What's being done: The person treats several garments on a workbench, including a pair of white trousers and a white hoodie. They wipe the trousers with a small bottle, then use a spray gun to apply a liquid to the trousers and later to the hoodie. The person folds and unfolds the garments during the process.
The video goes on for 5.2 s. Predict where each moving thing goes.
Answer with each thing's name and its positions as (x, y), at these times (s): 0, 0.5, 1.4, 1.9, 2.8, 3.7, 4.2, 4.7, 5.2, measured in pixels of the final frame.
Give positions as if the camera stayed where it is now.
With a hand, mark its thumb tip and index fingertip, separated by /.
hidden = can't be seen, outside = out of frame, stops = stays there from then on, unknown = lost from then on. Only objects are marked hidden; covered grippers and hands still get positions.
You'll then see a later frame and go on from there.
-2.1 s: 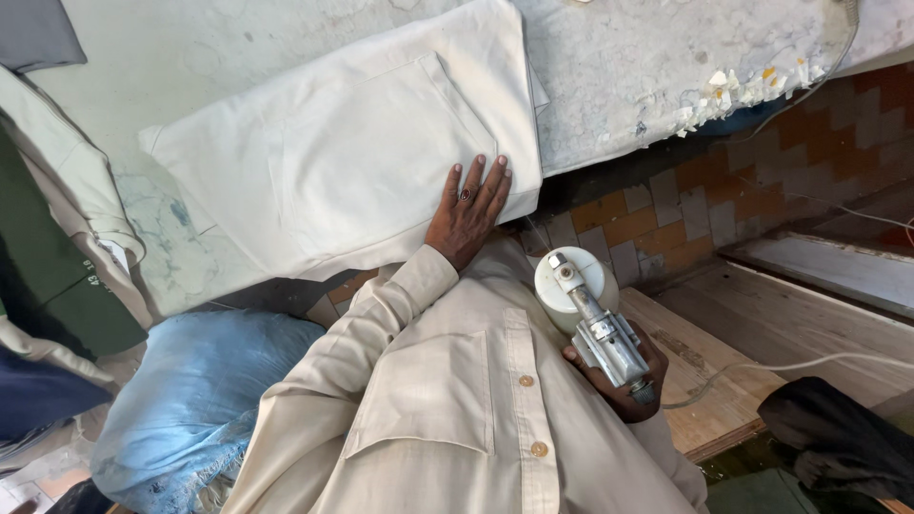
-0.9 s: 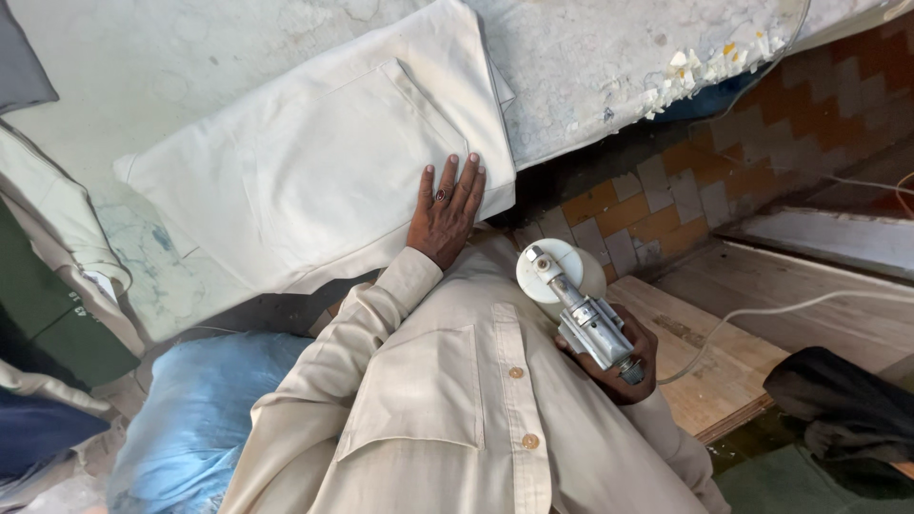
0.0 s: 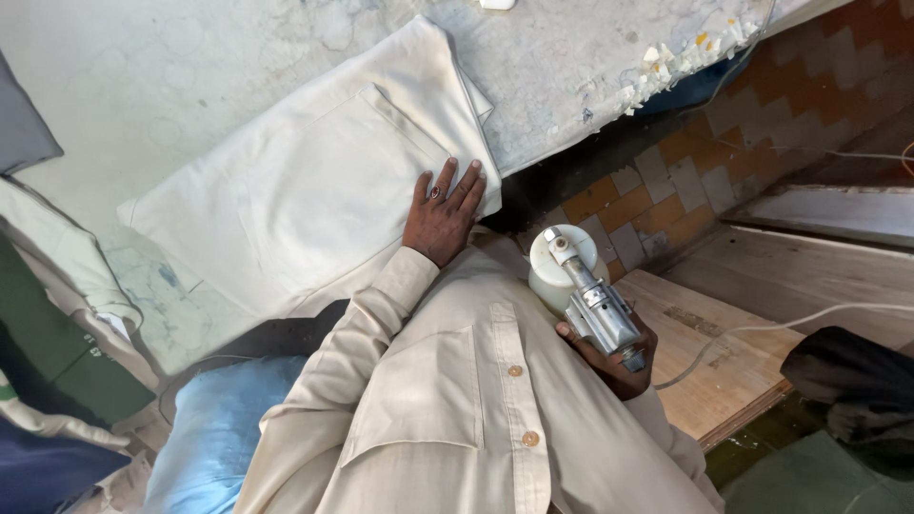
right hand: (564, 331)/(562, 325) (562, 330)/(562, 325) (560, 325)/(560, 318) (565, 324)/(560, 317) (559, 317)/(558, 312) (561, 315)/(559, 310) (567, 317)/(562, 313) (566, 326)/(582, 313) (559, 321)/(571, 311)

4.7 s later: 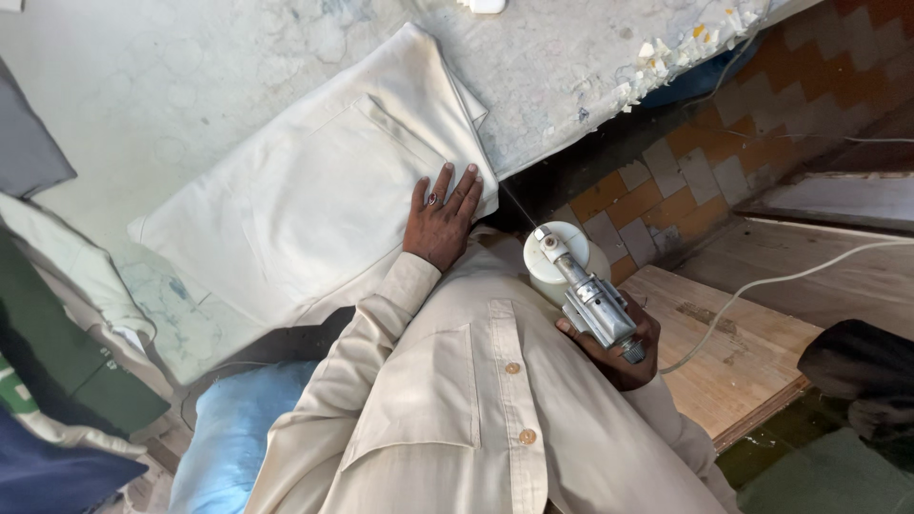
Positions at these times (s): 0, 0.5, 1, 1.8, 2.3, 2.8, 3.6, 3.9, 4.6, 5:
white hoodie: (321, 188) (321, 188) (321, 188) (321, 188) (331, 198) (355, 172) (338, 156) (348, 164) (352, 179) (140, 304)
metal spray gun with white tank: (580, 287) (587, 283) (584, 284) outside outside stops
left hand: (470, 214)/(479, 178) (471, 211)/(480, 178) (471, 215)/(478, 180) (231, 305)/(199, 318) (265, 302)/(260, 319) (340, 142)/(326, 139) (346, 12)/outside (430, 21)/(429, 4) (161, 232)/(147, 243) outside
right hand: (568, 328)/(584, 314) (560, 323)/(571, 313) (565, 329)/(574, 319) outside (533, 144)/(552, 120) (472, 167)/(477, 145) (461, 160)/(465, 148) (457, 161)/(462, 150) (472, 167)/(478, 159) (419, 215)/(375, 187)

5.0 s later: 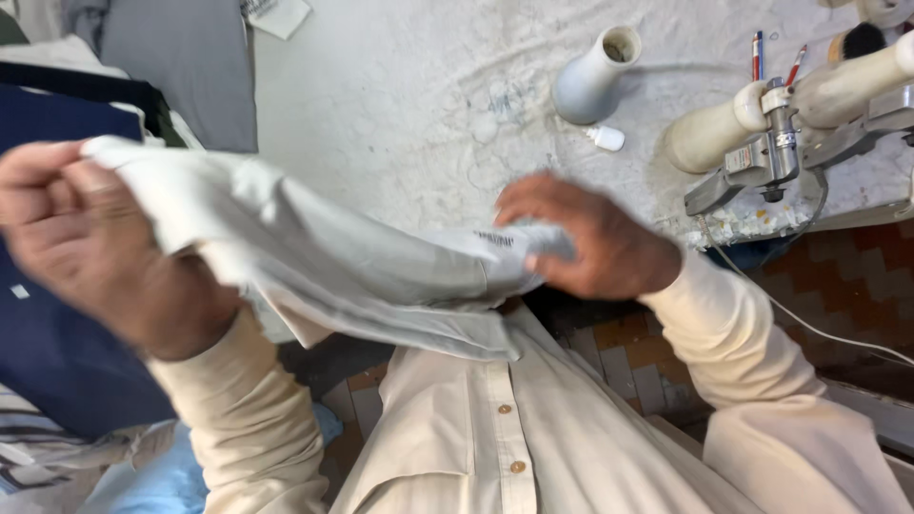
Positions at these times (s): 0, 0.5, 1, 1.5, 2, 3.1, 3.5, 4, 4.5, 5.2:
white hoodie: (336, 257) (357, 255) (377, 151) (386, 162) (392, 179) (388, 164) (390, 163) (393, 162) (396, 162) (413, 149)
small white sticker: hidden hidden hidden hidden hidden hidden hidden hidden (505, 252) (727, 239)
left hand: (122, 189)/(127, 181) (168, 200)/(157, 186) (272, 117)/(234, 88) (303, 230)/(278, 233) (340, 275)/(329, 263) (482, 225)/(480, 208) (438, 191)/(436, 188) (473, 213)/(471, 205) (478, 253)/(482, 239) (470, 249)/(471, 245)
right hand: (546, 271)/(523, 239) (485, 299)/(481, 281) (476, 135)/(489, 78) (472, 257)/(497, 237) (510, 246)/(517, 229) (469, 222)/(482, 190) (476, 225)/(488, 197) (476, 223)/(482, 201) (517, 251)/(511, 248) (717, 233)/(726, 227)

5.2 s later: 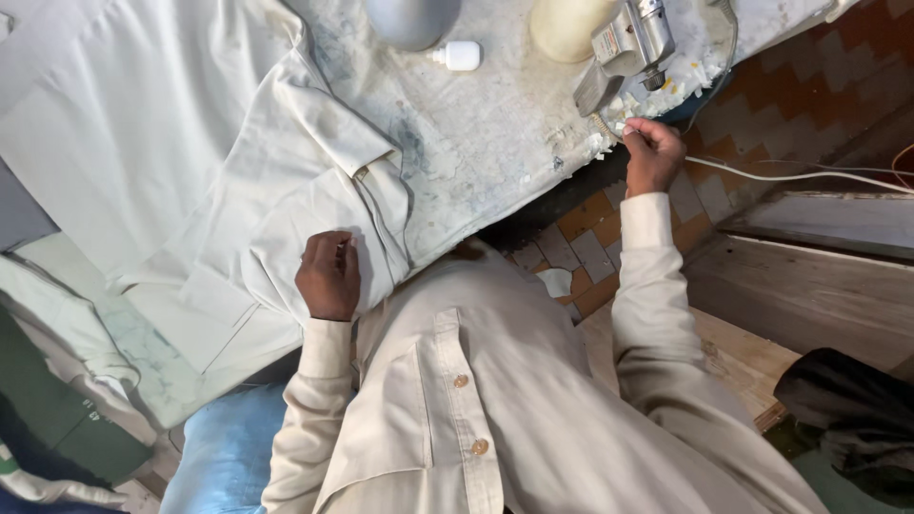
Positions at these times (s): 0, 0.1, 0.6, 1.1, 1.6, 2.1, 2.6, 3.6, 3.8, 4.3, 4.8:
white hoodie: (214, 164) (214, 164) (214, 167) (168, 147) (153, 53) (159, 14) (160, 58) (173, 79) (179, 76) (178, 86) (184, 80)
metal spray gun with white tank: (607, 36) (607, 36) (607, 36) (607, 36) (607, 36) (607, 36) (600, 27) (571, 201) (569, 201) (577, 197) (573, 184)
small white sticker: (626, 128) (622, 106) (613, 104) hidden hidden hidden hidden hidden hidden hidden hidden
left hand: (351, 241)/(349, 237) (338, 236)/(339, 231) (339, 194)/(351, 179) (342, 175)/(342, 170) outside outside (442, 12)/outside (461, 55)/outside (462, 52)/outside (433, 51)/outside outside
right hand: (619, 119)/(626, 110) (623, 103)/(635, 90) (463, 205)/(459, 198) (376, 210)/(372, 206) (431, 36)/(429, 43) outside (585, 110)/(612, 90) (550, 261)/(572, 224) (545, 261)/(569, 230) (557, 254)/(579, 220) (552, 242)/(571, 216)

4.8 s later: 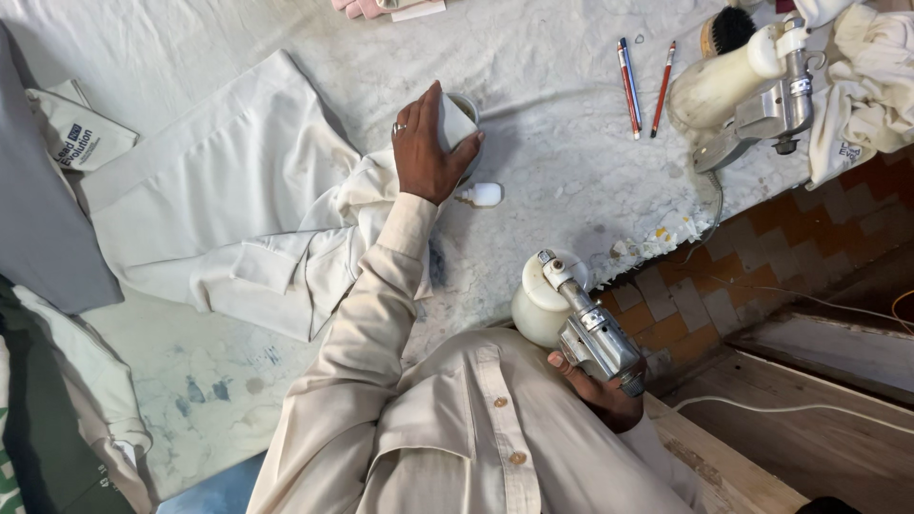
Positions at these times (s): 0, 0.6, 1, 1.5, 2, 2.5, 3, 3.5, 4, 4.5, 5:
metal spray gun with white tank: (576, 317) (573, 317) (573, 320) (574, 329) (576, 322) (574, 319) (573, 320) (577, 319) (575, 320) (575, 321) (604, 247)
left hand: (480, 138)/(433, 82) (476, 151)/(437, 107) (481, 184)/(452, 133) (486, 193)/(452, 144) (491, 196)/(454, 148) (491, 196)/(454, 149) (491, 196)/(453, 148) (490, 197)/(451, 149) (490, 197)/(451, 149) (488, 197)/(448, 148) (464, 167)/(405, 110)
right hand: (554, 362)/(573, 340) (557, 358)/(573, 341) (558, 364)/(575, 343) (555, 378)/(577, 350) (551, 380)/(585, 347) (550, 375)/(583, 343) (547, 378)/(576, 346) (547, 374)/(588, 346) (546, 376)/(569, 359) (550, 377)/(574, 347) (585, 271)/(594, 265)

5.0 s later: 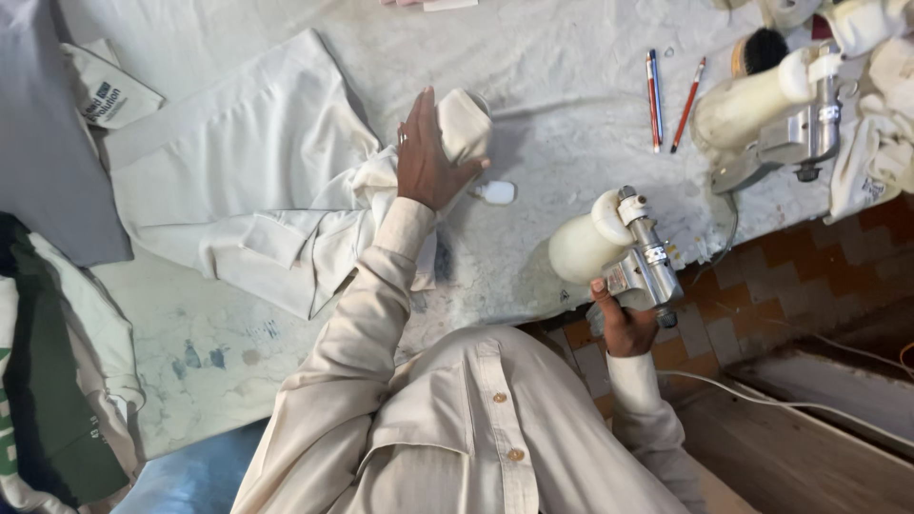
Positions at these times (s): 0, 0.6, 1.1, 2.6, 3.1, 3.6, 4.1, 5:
white hoodie: (278, 183) (282, 201) (288, 201) (263, 276) (265, 288) (288, 272) (273, 301) (298, 282)
metal spray gun with white tank: (618, 254) (612, 177) (579, 221) stops
left hand: (484, 163)/(431, 99) (480, 345)/(484, 326) (310, 277)/(290, 290) (389, 384)/(383, 368) (164, 312)/(185, 304) (164, 346)/(142, 361) outside (226, 390)/(210, 370)
right hand: (593, 279)/(604, 274) (590, 228)/(628, 206) (480, 310)/(504, 276) (577, 297)/(568, 228) (611, 198)/(620, 138) (361, 384)/(346, 357) (401, 386)/(412, 346) (364, 298)/(372, 263)

